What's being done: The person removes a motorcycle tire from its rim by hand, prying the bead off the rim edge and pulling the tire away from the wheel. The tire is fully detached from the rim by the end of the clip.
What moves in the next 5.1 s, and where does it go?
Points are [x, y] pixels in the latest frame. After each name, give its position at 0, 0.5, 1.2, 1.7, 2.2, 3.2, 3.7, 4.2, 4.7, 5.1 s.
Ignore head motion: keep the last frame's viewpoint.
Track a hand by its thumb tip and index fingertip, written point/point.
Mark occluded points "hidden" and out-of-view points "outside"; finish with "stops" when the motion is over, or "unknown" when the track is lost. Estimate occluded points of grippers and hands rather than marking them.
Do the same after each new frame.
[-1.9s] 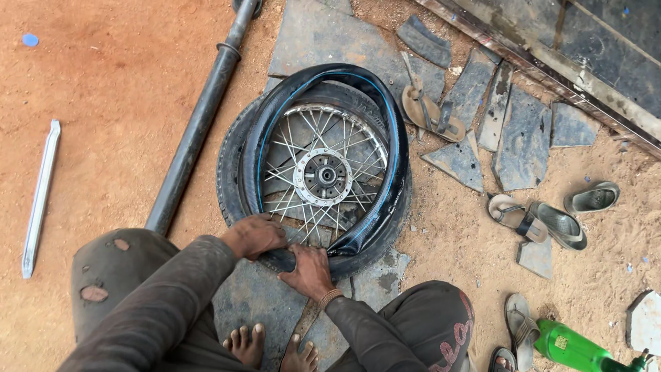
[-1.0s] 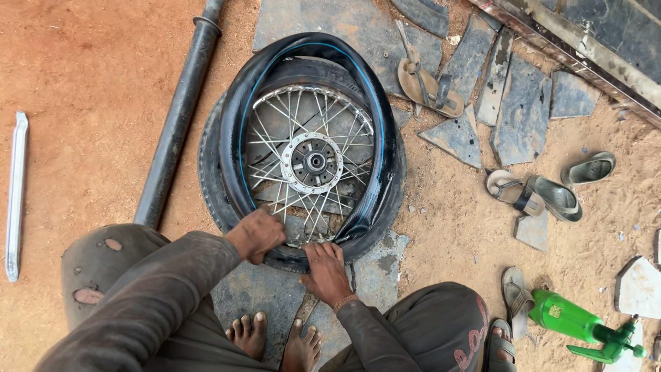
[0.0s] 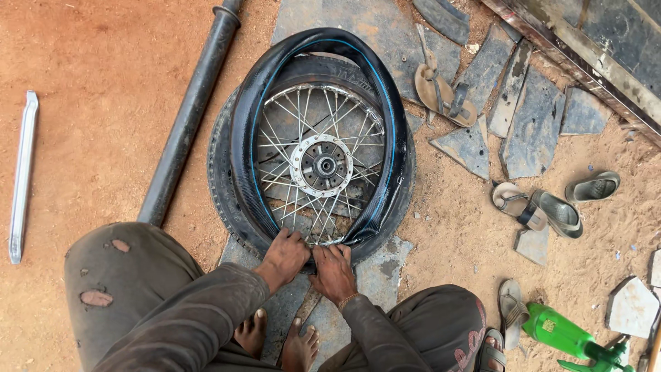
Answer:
black inner tube with blue stripe: [322, 37] [323, 38] [343, 45] [343, 53] [337, 50] [332, 51] [335, 49] [330, 45] [323, 49] [298, 40]
left hand: [296, 262]/[296, 257] [250, 233]/[274, 218] [268, 247]/[283, 241] [282, 253]/[283, 253] [281, 256]/[295, 246] [276, 235]/[272, 236] [289, 265]/[296, 251] [280, 264]/[284, 256] [292, 267]/[291, 260] [327, 266]/[321, 259]
right hand: [311, 276]/[314, 251] [308, 279]/[313, 249] [289, 275]/[301, 244] [303, 280]/[305, 261] [293, 281]/[301, 249] [303, 278]/[300, 260] [301, 286]/[302, 262] [295, 282]/[304, 259] [306, 284]/[307, 262] [338, 272]/[333, 251]

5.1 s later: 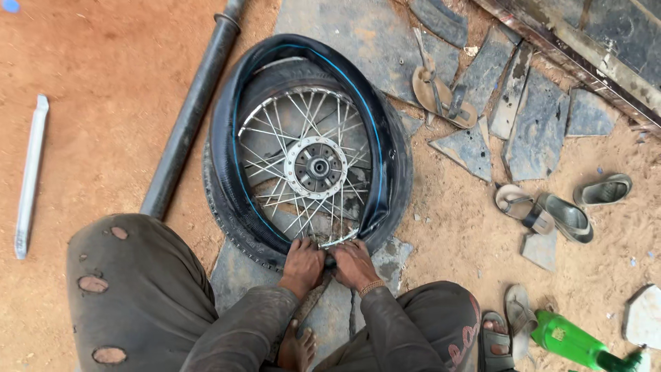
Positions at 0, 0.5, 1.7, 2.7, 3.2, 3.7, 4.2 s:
black inner tube with blue stripe: [297, 45] [301, 51] [295, 53] [291, 61] [305, 69] [294, 67] [293, 71]
left hand: [323, 266]/[317, 260] [329, 247]/[322, 236] [338, 251]/[340, 241] [353, 231]/[355, 227] [368, 215]/[366, 206] [374, 212]/[369, 200] [372, 211]/[372, 193]
right hand: [333, 272]/[329, 252] [339, 280]/[334, 262] [376, 257]/[389, 252] [359, 230]/[383, 236] [371, 209]/[408, 199] [380, 207]/[410, 196] [377, 205]/[412, 194]

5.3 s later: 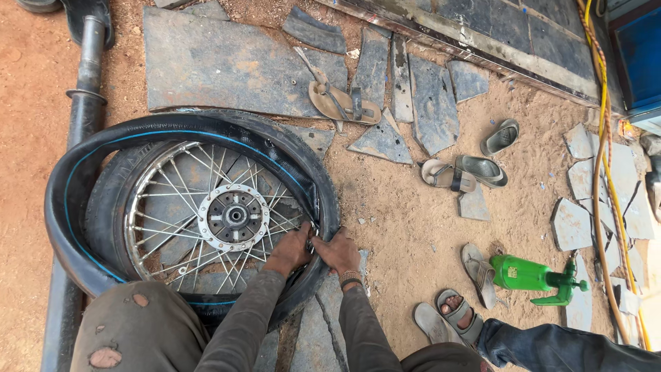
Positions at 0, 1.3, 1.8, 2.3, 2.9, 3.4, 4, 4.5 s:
black inner tube with blue stripe: [165, 127] [166, 117] [150, 120] [145, 115] [138, 112] [135, 111] [142, 121] [141, 113]
left hand: [307, 257]/[307, 227] [298, 262]/[302, 255] [291, 273]/[309, 267] [288, 275]/[301, 266] [279, 285]/[291, 274] [296, 287]/[301, 280] [305, 278]/[310, 271] [301, 285]/[306, 283]
right hand: [312, 236]/[339, 238] [316, 248]/[352, 243] [313, 249]/[336, 244] [313, 253]/[341, 245] [302, 271]/[301, 246] [312, 304]/[298, 258] [316, 309]/[305, 267] [314, 318]/[311, 272]

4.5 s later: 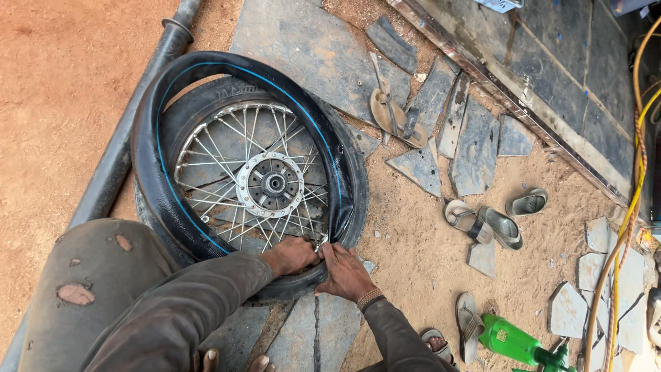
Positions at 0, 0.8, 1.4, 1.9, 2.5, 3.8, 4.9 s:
spoked motorcycle wheel with black tire: [270, 185] [275, 185] [278, 184] [280, 185] [274, 184] [267, 178] [256, 179]
black inner tube with blue stripe: [221, 62] [230, 56] [233, 54] [234, 57] [222, 54] [213, 57] [242, 69]
left hand: [307, 264]/[310, 264] [287, 285]/[291, 268] [288, 284]/[287, 272] [293, 280]/[296, 257] [290, 269]/[294, 249] [344, 197]/[326, 187] [324, 202]/[317, 197]
right hand: [315, 295]/[324, 253] [309, 298]/[308, 277] [302, 294]/[301, 273] [306, 291]/[306, 275] [304, 293]/[301, 273] [336, 207]/[364, 191] [333, 192]/[348, 190]

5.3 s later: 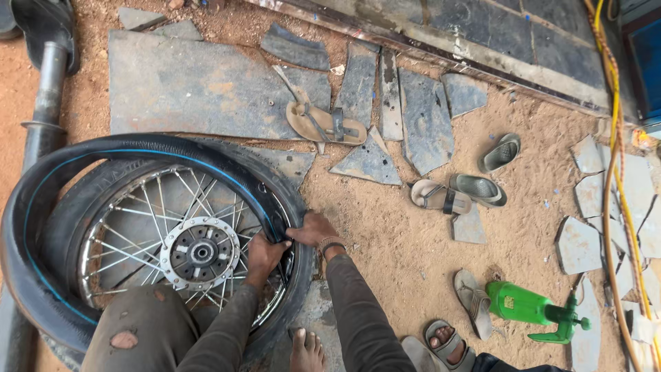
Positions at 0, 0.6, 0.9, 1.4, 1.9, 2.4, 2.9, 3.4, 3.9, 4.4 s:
black inner tube with blue stripe: [132, 147] [128, 149] [111, 149] [113, 162] [103, 161] [107, 159] [100, 160] [107, 175] [95, 205] [103, 203]
left hand: [289, 243]/[282, 236] [282, 234]/[271, 236] [284, 228]/[280, 231] [282, 222]/[284, 220] [282, 219]/[279, 218] [294, 235]/[297, 240] [298, 233]/[289, 239] [289, 309]/[292, 298] [294, 257]/[293, 251] [259, 269]/[286, 242]
right hand: [286, 233]/[307, 225] [285, 239]/[309, 222] [283, 241]/[310, 217] [280, 244]/[313, 217] [285, 245]/[313, 219] [290, 242]/[314, 217] [301, 230]/[322, 219] [294, 232]/[318, 215] [295, 251]/[316, 242] [284, 241]/[311, 225]

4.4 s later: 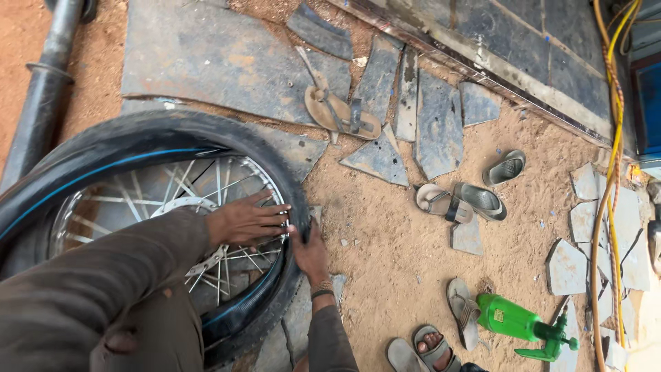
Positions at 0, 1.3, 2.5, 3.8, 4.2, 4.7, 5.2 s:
spoked motorcycle wheel with black tire: [188, 236] [177, 240] [177, 242] [172, 245] [170, 236] stops
black inner tube with blue stripe: [98, 165] [70, 181] [76, 184] [61, 189] [59, 183] [63, 176] [66, 174]
left hand: [256, 254]/[287, 229] [252, 198]/[266, 180] [256, 198]/[269, 183] [256, 196]/[268, 183] [261, 191]/[269, 180] [259, 191]/[268, 179] [251, 201]/[269, 184]
right hand: [286, 229]/[314, 215] [274, 205]/[295, 165] [273, 206]/[292, 167] [273, 210]/[290, 167] [274, 206]/[292, 166] [271, 205]/[287, 164] [272, 205]/[288, 163]

